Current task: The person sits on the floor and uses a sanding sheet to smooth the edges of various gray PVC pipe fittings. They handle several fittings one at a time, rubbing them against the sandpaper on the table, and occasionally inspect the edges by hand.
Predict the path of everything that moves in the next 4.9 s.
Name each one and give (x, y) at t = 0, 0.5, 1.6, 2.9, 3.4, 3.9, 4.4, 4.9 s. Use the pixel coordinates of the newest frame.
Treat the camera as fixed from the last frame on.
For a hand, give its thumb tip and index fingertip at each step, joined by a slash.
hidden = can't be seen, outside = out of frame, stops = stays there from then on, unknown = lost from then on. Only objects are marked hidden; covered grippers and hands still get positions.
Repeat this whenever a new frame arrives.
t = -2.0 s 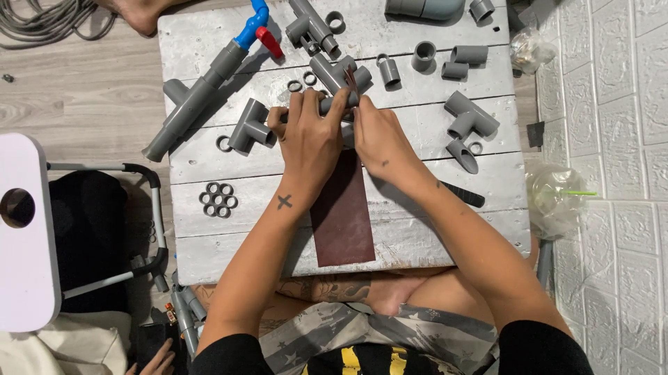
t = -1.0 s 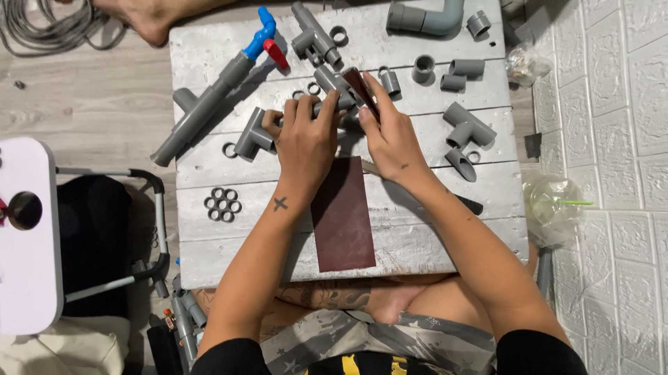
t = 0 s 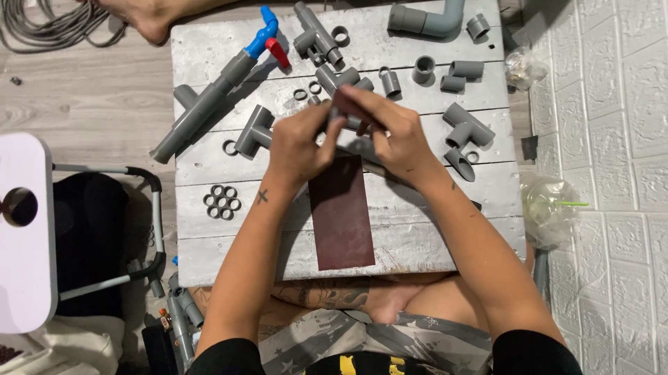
straight gray PVC pipe: (330, 117) (333, 117) (350, 211) (355, 210) (362, 198) (354, 190) (345, 189) (341, 192)
small folded brown sandpaper: (353, 107) (404, 88) (409, 95) stops
left hand: (347, 120)/(341, 109) (338, 117)/(344, 90) (339, 240)/(320, 196) (344, 268)/(319, 180) stops
right hand: (375, 116)/(343, 86) (413, 138)/(404, 90) (339, 217)/(339, 206) (340, 215)/(343, 203) (346, 209)/(348, 195) (343, 200)/(344, 187) (335, 200)/(336, 185) (331, 199)/(329, 187)

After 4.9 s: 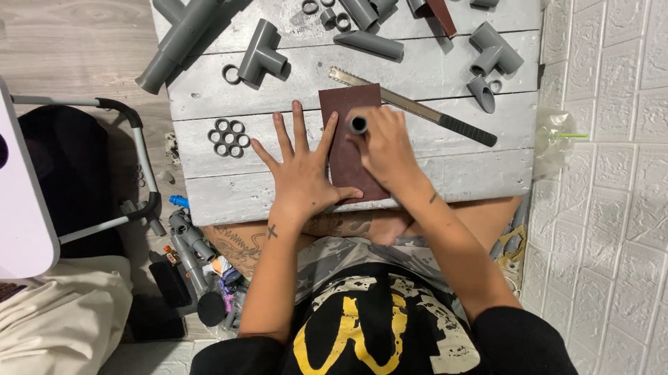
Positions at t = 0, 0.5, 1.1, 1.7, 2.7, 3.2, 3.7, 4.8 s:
straight gray PVC pipe: (357, 126) (475, 145) (436, 145) (384, 138) (357, 141) (366, 148) (374, 138) (357, 112)
flat maroon sandpaper sheet: (353, 144) (325, 137) (323, 147) (346, 137) stops
left hand: (363, 200)/(334, 114) (281, 193)/(297, 160) (327, 181)/(322, 154) (348, 156)/(322, 118) (356, 161)/(322, 117) (355, 161)/(320, 117) (355, 159)/(320, 115) (359, 167)/(324, 124)
right hand: (346, 134)/(345, 120) (432, 146)/(459, 137) (406, 151)/(420, 139) (373, 144)/(372, 131) (350, 143)/(347, 130) (358, 150)/(355, 137) (360, 147)/(363, 134) (351, 135)/(357, 111)

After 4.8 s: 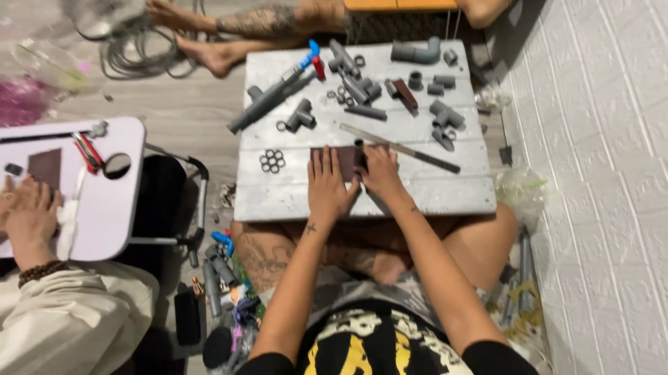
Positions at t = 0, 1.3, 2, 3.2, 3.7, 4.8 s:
straight gray PVC pipe: (359, 153) (369, 157) (376, 154) (374, 151) (375, 148) (359, 155)
left hand: (357, 180)/(334, 152) (357, 177)/(332, 148) (360, 206)/(386, 216) (381, 190)/(368, 192) (366, 175)/(338, 149) (365, 183)/(333, 151)
right hand: (355, 170)/(359, 152) (367, 173)/(367, 160) (375, 165)/(371, 155) (370, 171)/(365, 136) (367, 159)/(368, 148) (350, 164)/(352, 156)

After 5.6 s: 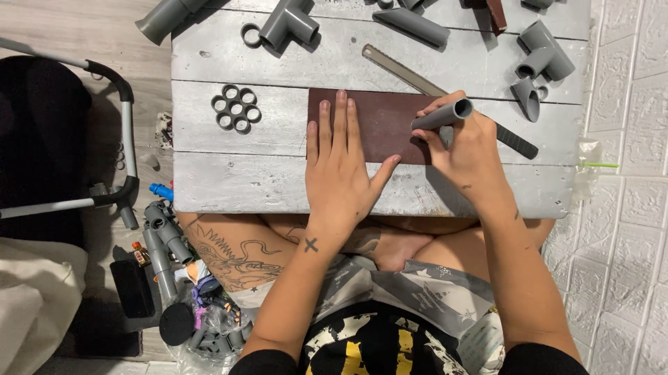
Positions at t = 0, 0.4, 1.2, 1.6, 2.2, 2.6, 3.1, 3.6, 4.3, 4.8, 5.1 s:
straight gray PVC pipe: (441, 116) (373, 120) (430, 124) (387, 101) (410, 101) (422, 88) (484, 222) (389, 139) (416, 32) (406, 48) (401, 16)
small folded brown sandpaper: (497, 14) (497, 14) (497, 14) (497, 14) (497, 14) (497, 14) (497, 14) (497, 14) (483, 0) outside outside
left hand: (400, 157)/(349, 103) (387, 159)/(342, 104) (399, 159)/(334, 103) (397, 158)/(336, 104) (399, 155)/(335, 102) (399, 155)/(336, 101) (414, 232)/(434, 181) (421, 147)/(432, 113) (432, 24)/(442, 37) (420, 43)/(415, 69) (421, 20)/(424, 44)
right hand: (413, 129)/(429, 113) (356, 133)/(361, 118) (404, 138)/(417, 120) (371, 124)/(379, 99) (390, 120)/(398, 101) (388, 107)/(414, 81) (512, 259)/(449, 205) (465, 118)/(440, 116) (480, 18)/(505, 19) (459, 12)/outside (476, 17)/(451, 0)

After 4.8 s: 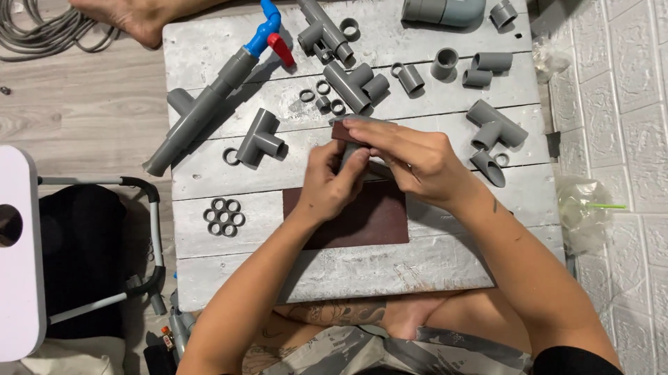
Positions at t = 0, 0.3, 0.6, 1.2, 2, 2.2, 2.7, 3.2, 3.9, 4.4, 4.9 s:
straight gray PVC pipe: (350, 156) (333, 141) (350, 151) (332, 136) (343, 139) (349, 142) (343, 141) (345, 140) (344, 140) (344, 145) (347, 148)
small folded brown sandpaper: (355, 133) (361, 129) (377, 106) (356, 123) (363, 120) (356, 120) (356, 121) (359, 123) (368, 105) (357, 125) (356, 126)
left hand: (361, 151)/(362, 171) (350, 142)/(358, 158) (364, 147)/(364, 162) (356, 129)/(357, 141) (343, 137)/(360, 137) (350, 140)/(362, 149) (351, 138)/(357, 138) (355, 138)/(355, 133) (348, 140)/(353, 131) (352, 141)/(354, 138) (354, 144)/(356, 153)
right hand: (368, 143)/(346, 135) (387, 142)/(361, 134) (392, 119)/(378, 104) (385, 134)/(357, 124) (377, 126)/(356, 102) (380, 136)/(356, 112) (380, 143)/(358, 111) (383, 146)/(364, 113) (381, 131)/(375, 95) (376, 143)/(353, 115) (374, 154)/(354, 119)

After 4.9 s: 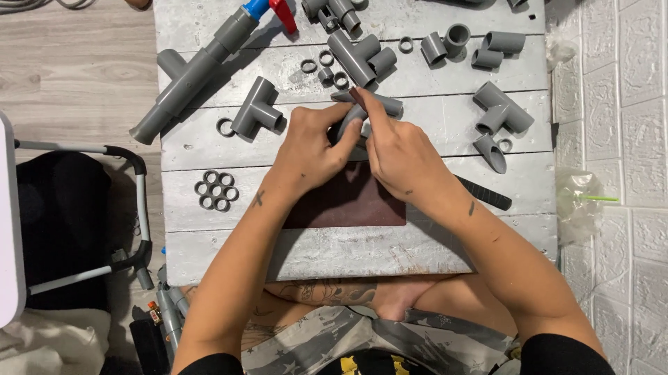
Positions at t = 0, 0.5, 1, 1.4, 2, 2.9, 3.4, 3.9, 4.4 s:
straight gray PVC pipe: (349, 124) (351, 130) (347, 127) (342, 124) (340, 121) (336, 121) (331, 114) (334, 118) (333, 111)
left hand: (356, 119)/(358, 129) (358, 122)/(355, 138) (358, 123)/(350, 137) (356, 120)/(352, 132) (351, 113)/(352, 114) (357, 124)/(351, 105) (354, 117)/(350, 101) (360, 121)/(354, 105) (357, 115)/(350, 97)

